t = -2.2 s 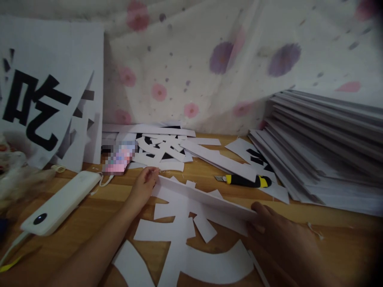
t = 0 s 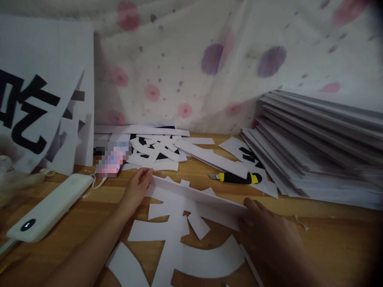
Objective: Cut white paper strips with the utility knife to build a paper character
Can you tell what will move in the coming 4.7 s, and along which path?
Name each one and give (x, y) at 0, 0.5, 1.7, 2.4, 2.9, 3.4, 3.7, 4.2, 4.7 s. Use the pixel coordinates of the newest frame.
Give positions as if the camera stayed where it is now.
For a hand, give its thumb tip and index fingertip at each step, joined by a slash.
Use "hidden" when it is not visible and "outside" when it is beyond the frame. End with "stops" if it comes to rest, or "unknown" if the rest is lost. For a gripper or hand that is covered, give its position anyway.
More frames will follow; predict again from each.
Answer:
long white paper strip: (196, 199) (196, 200) (206, 179) (203, 169) (201, 180) (191, 252) (188, 251) (213, 231) (223, 237)
white paper character cutout: (172, 234) (172, 234) (172, 238) (150, 230) (133, 224) stops
thin white paper sliver: (251, 265) (251, 265) (251, 265) (251, 265) (251, 265) (251, 265) (251, 265) outside hidden
left hand: (155, 169)/(154, 174) (156, 169)/(154, 174) (178, 221)/(177, 183) unknown
right hand: (249, 216)/(246, 216) (248, 217)/(246, 216) (244, 208)/(234, 196) (245, 204)/(233, 191) (248, 203)/(235, 188) (248, 201)/(236, 202) (236, 203)/(227, 194) (272, 274)/outside (250, 182)/(238, 175)

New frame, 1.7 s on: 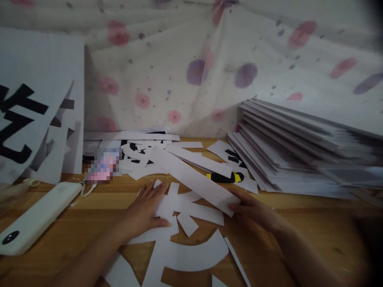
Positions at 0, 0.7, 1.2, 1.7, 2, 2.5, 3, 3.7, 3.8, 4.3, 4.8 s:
long white paper strip: (194, 180) (191, 171) (189, 181) (181, 250) (178, 250) (200, 228) (209, 233) (207, 232) (207, 230) (209, 229) (211, 222)
white paper character cutout: (163, 239) (141, 233) (124, 228) stops
black and yellow utility knife: (223, 177) (223, 177) (223, 177) (223, 177) (223, 177) (223, 177) (221, 178) (219, 173) (231, 172) (236, 210) (247, 227)
thin white paper sliver: (238, 261) (238, 261) (238, 261) (238, 261) (238, 261) (265, 281) hidden hidden hidden hidden hidden
right hand: (227, 204)/(219, 195) (227, 200)/(218, 190) (229, 200)/(220, 187) (230, 198)/(221, 200) (221, 201)/(213, 194) (247, 259)/(257, 271) (233, 181)/(223, 175) (221, 178)/(216, 169) (230, 178)/(224, 166) (238, 210)/(231, 208) (250, 231)/(250, 233)

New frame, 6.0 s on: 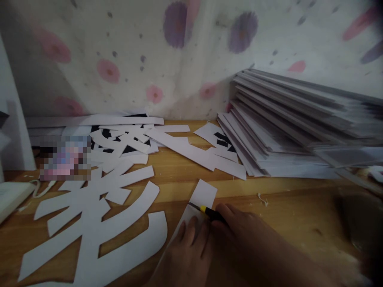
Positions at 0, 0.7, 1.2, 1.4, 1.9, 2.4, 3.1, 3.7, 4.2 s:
black and yellow utility knife: (215, 215) (217, 213) (212, 215) (211, 215) (211, 216) (215, 220) (226, 227) (234, 233) (244, 231)
left hand: (205, 246)/(211, 229) (204, 246)/(211, 230) (203, 247)/(211, 231) (202, 244)/(209, 228) (198, 240)/(207, 227) (197, 238)/(207, 233) (194, 238)/(203, 241) stops
right hand: (218, 221)/(216, 218) (223, 219)/(217, 215) (218, 220)/(218, 223) (217, 222)/(215, 220) (220, 223)/(215, 219) (230, 229)/(221, 227) (233, 233)/(230, 232) (241, 235)/(238, 236) (249, 235)/(242, 233)

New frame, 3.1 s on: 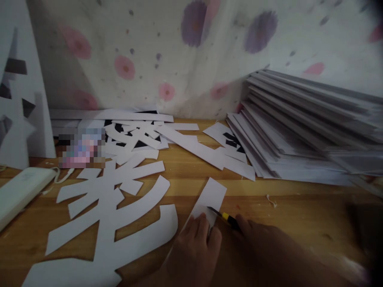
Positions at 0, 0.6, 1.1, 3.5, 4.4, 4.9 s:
long white paper strip: (202, 209) (202, 209) (203, 209) (202, 210) (179, 206) (169, 219)
black and yellow utility knife: (235, 224) (242, 229) (253, 228) hidden hidden (261, 220)
left hand: (204, 231)/(212, 235) (203, 231)/(212, 234) (203, 233)/(212, 232) (200, 232)/(211, 227) (179, 219)/(177, 188) (152, 231)/(180, 205)
right hand: (240, 230)/(237, 229) (249, 233)/(245, 233) (257, 233)/(250, 231) unknown

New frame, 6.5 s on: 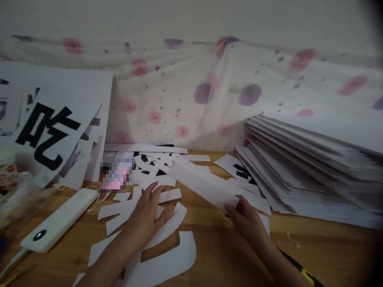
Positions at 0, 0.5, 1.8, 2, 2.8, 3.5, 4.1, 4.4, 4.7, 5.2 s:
long white paper strip: (205, 185) (198, 190) (164, 224) (164, 224) (164, 221) (161, 225) stops
white paper character cutout: (138, 239) (155, 252) (161, 267) stops
small white paper rectangle: (264, 223) (264, 223) (264, 223) (264, 223) (264, 223) (264, 223) (254, 219) (252, 217) (242, 198) (207, 218)
left hand: (171, 213)/(167, 191) (195, 286)/(191, 234) (142, 196)/(144, 195) (142, 196)/(144, 196) (133, 190)/(139, 191) (138, 197)/(137, 193) (143, 204)/(141, 196) (142, 200)/(140, 196) (141, 197)/(140, 196) (140, 197)/(139, 196)
right hand: (224, 205)/(225, 203) (222, 205)/(223, 202) (203, 215)/(195, 205) (203, 216)/(195, 206) (206, 213)/(200, 205) (201, 219)/(191, 204) (250, 211)/(254, 209) (251, 218)/(255, 213) (246, 198)/(244, 195) (217, 208)/(211, 210)

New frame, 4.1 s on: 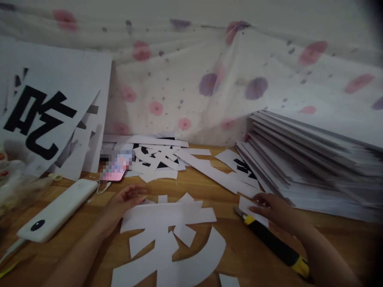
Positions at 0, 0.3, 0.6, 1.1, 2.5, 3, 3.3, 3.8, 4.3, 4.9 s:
long white paper strip: (163, 214) (163, 214) (163, 214) (164, 214) (162, 213) (162, 213) (162, 213) (163, 213) (166, 212) (182, 191)
small white paper rectangle: (253, 210) (251, 209) (243, 191) (210, 210) (216, 203) (216, 202) (214, 203) (224, 192) (238, 193) (238, 193)
left hand: (146, 195)/(143, 187) (145, 191)/(142, 187) (144, 188)/(142, 188) (143, 188)/(141, 187) (136, 182)/(140, 186) (138, 183)/(140, 186) (139, 185)/(140, 186) (138, 185)/(140, 187) (139, 184)/(141, 187) (123, 180)/(130, 179)
right hand: (251, 204)/(254, 201) (251, 210)/(255, 205) (249, 190)/(246, 188) (220, 200)/(214, 201) (225, 196)/(217, 191) (224, 196)/(217, 193) (222, 197)/(215, 193) (234, 189)/(233, 180) (206, 215)/(201, 194) (218, 200)/(216, 195)

